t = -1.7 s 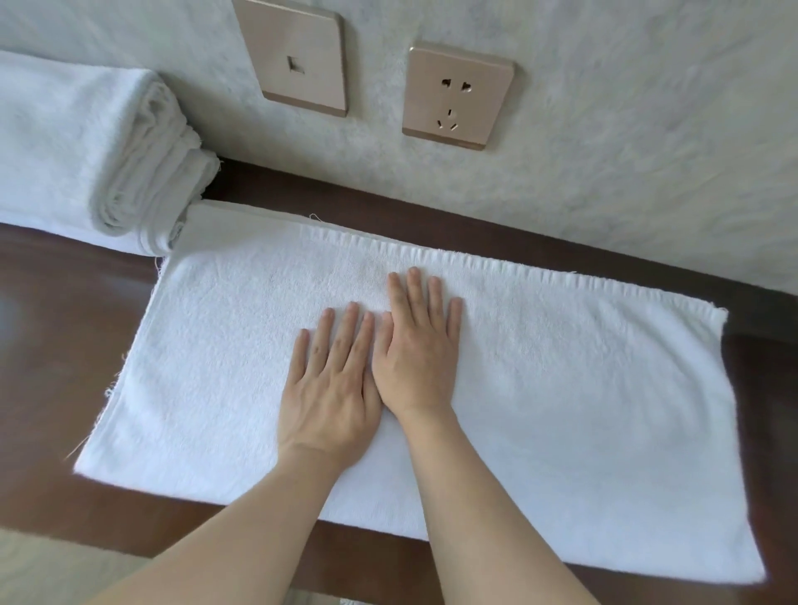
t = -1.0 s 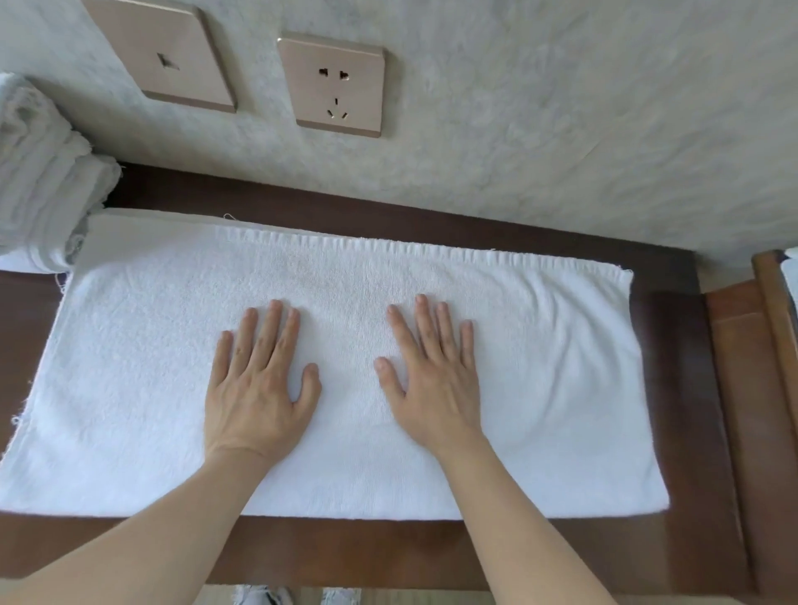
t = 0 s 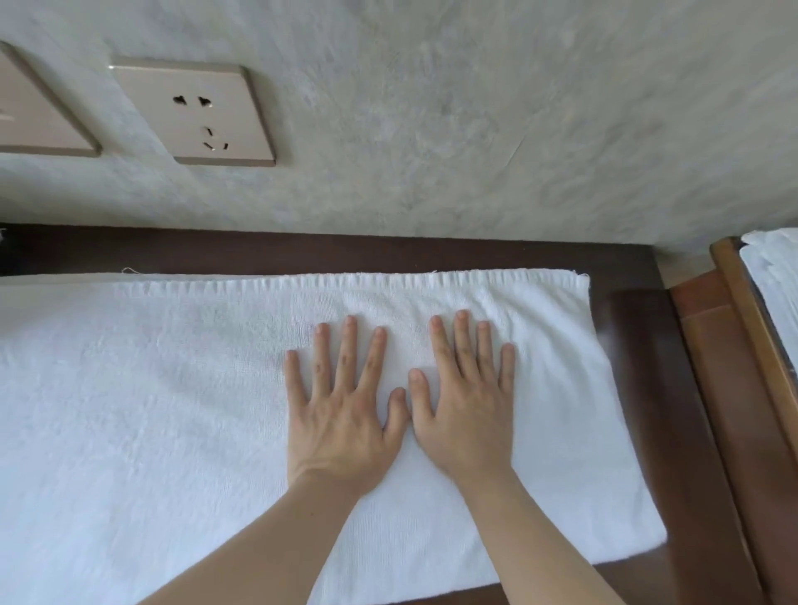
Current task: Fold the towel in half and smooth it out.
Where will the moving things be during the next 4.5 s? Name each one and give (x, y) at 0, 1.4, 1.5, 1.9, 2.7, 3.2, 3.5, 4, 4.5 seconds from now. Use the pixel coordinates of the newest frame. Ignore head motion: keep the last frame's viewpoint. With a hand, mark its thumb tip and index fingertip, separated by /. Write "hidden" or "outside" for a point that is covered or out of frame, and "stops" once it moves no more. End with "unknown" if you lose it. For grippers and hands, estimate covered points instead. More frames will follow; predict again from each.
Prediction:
white terry towel: (305, 430) (310, 429) (312, 431) (303, 426) (308, 430) (314, 429) (309, 429) (328, 428) (313, 432)
left hand: (395, 388)/(372, 330) (395, 387)/(375, 327) (395, 387)/(375, 325) (394, 386)/(373, 326) (396, 386)/(373, 325) (395, 390)/(376, 327) (394, 388)/(375, 327) (408, 391)/(376, 328) (418, 397)/(377, 328)
right hand: (420, 373)/(443, 321) (547, 435)/(582, 396) (478, 436)/(514, 385) (585, 454)/(626, 418) (450, 333)/(472, 283) (491, 320)/(529, 279) (526, 321)/(552, 285) (611, 426)/(629, 447) (610, 421)/(631, 457)

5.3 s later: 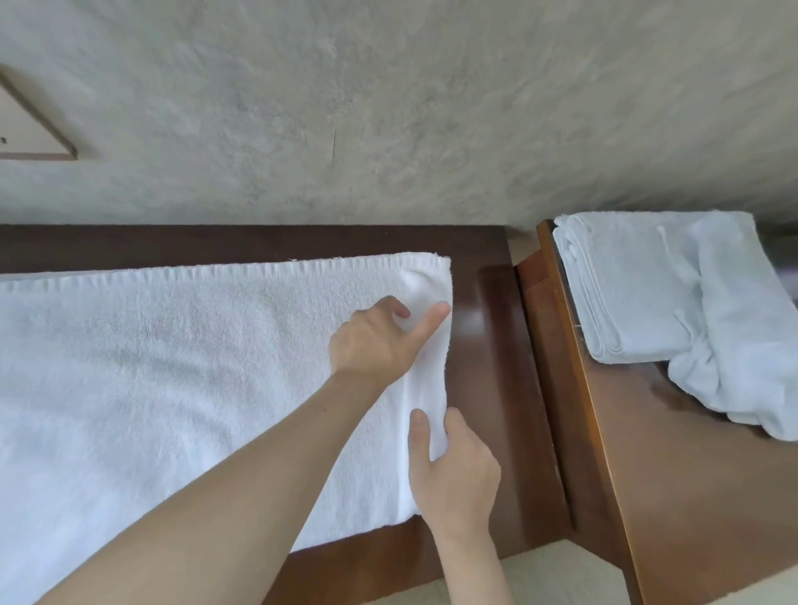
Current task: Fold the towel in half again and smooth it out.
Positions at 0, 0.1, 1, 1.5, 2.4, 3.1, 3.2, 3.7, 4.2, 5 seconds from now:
white terry towel: (175, 412) (178, 413) (34, 429) outside outside outside outside outside outside outside
left hand: (445, 306)/(403, 318) (454, 282)/(407, 310) (246, 252)/(188, 288) outside outside outside outside outside outside outside
right hand: (416, 412)/(438, 453) (403, 415)/(430, 450) (119, 481)/(210, 495) outside outside outside outside outside outside outside/(12, 385)

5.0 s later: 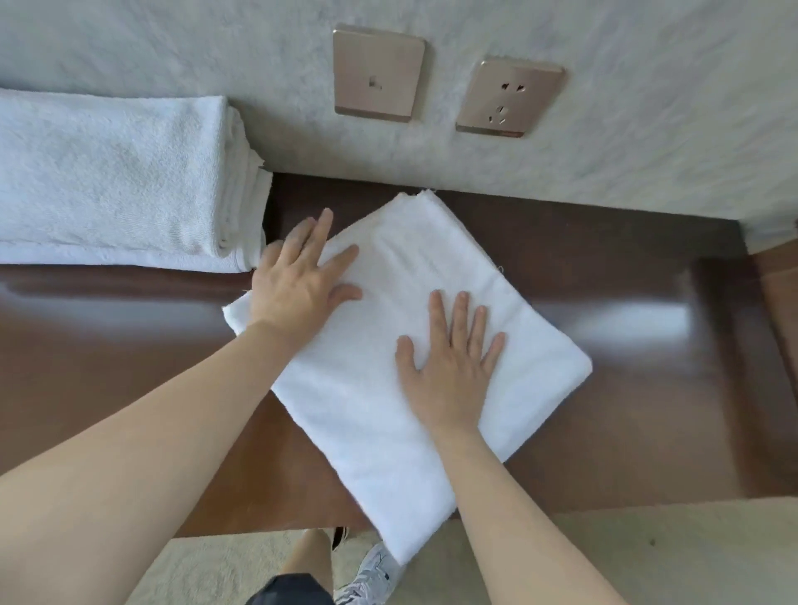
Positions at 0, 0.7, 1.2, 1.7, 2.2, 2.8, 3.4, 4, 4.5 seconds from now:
white terry towel: (405, 355) (399, 363) (400, 380) (402, 377) (405, 344) (398, 286) (400, 281) stops
left hand: (355, 290)/(348, 250) (376, 362)/(372, 297) (383, 498)/(395, 431) (352, 530)/(374, 472) (379, 430)/(377, 416) (377, 230)/(343, 234) (422, 245)/(404, 232) (418, 251)/(403, 227) (413, 259)/(403, 229)
right hand: (410, 339)/(443, 293) (412, 329)/(427, 285) (407, 487)/(408, 421) (430, 500)/(428, 465) (432, 451)/(458, 404) (421, 237)/(476, 251) (447, 221)/(469, 251) (422, 250)/(424, 223) (424, 249)/(425, 223)

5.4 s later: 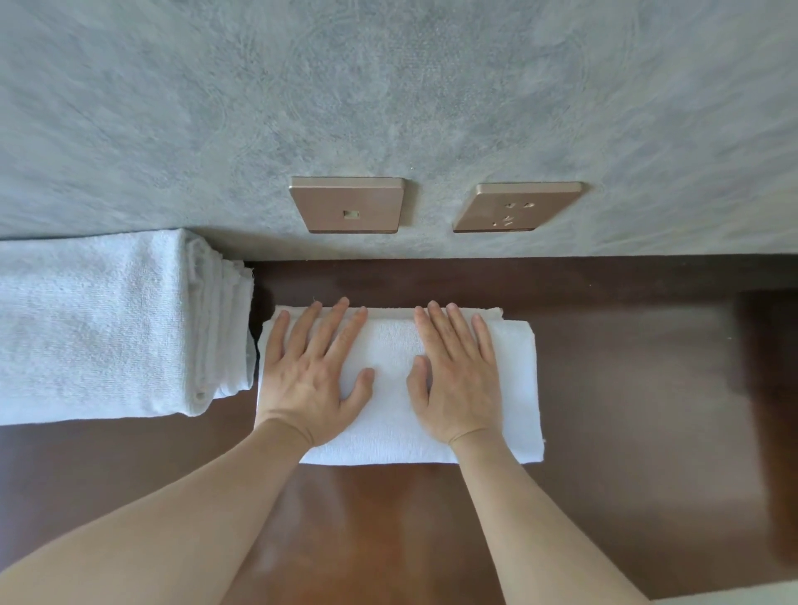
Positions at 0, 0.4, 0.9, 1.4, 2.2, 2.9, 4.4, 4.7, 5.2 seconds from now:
white terry towel: (399, 387) (395, 385) (390, 386) (393, 382) (402, 385) (344, 396) (12, 319) (34, 317) (40, 322)
left hand: (364, 369)/(352, 312) (359, 369)/(353, 312) (359, 366)/(353, 309) (355, 364)/(351, 309) (297, 404)/(275, 409) (63, 485)/(139, 453) outside outside outside
right hand: (422, 355)/(423, 311) (436, 357)/(450, 311) (404, 374)/(419, 323) (444, 356)/(459, 313) (503, 366)/(523, 373) (509, 354)/(492, 346) outside outside (58, 304)/(104, 220)

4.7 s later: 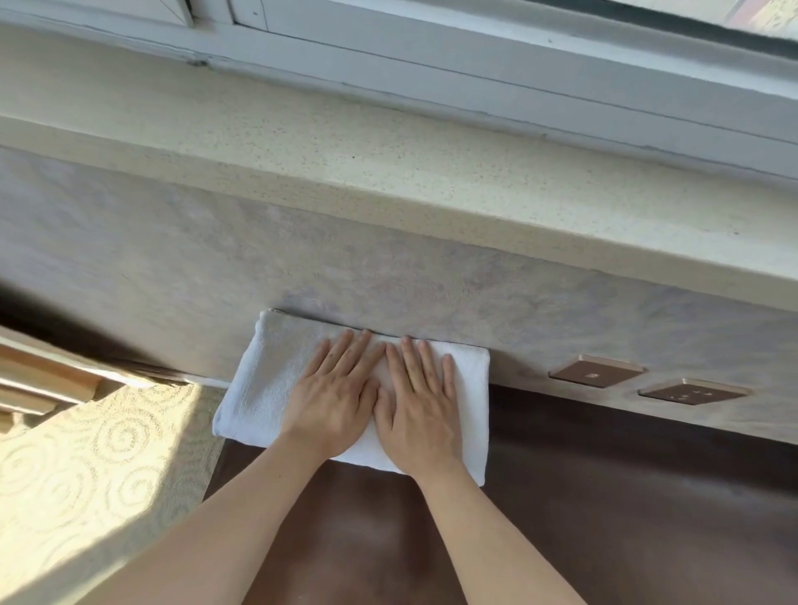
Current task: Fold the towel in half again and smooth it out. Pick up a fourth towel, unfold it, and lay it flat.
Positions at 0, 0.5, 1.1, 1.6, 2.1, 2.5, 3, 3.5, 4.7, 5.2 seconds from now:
left hand: (372, 377)/(377, 338) (337, 372)/(321, 326) (328, 374)/(311, 329) (328, 376)/(309, 326) (545, 488)/(531, 416) outside unknown
right hand: (385, 388)/(396, 346) (428, 396)/(454, 352) (425, 401)/(462, 360) (425, 398)/(465, 351) (621, 544)/(667, 497) outside unknown

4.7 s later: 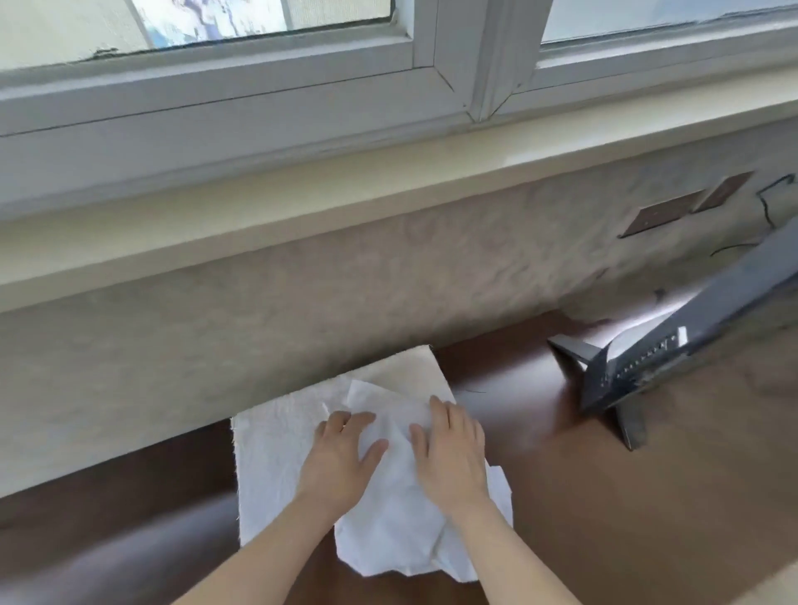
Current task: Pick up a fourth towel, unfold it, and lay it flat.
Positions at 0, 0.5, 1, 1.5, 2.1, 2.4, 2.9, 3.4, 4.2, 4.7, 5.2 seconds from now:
white towel with frayed edge: (411, 486) (365, 500) outside outside outside outside outside outside outside stops
left hand: (380, 440)/(371, 414) (300, 437)/(293, 440) outside outside outside outside outside outside (7, 595)/(17, 538) (51, 600)/(65, 537) (47, 604)/(65, 538)
right hand: (417, 421)/(433, 396) (368, 431)/(385, 462) outside outside outside outside outside/(30, 514) (22, 597)/(73, 580) (85, 593)/(133, 562) outside/(73, 570) outside/(100, 593)

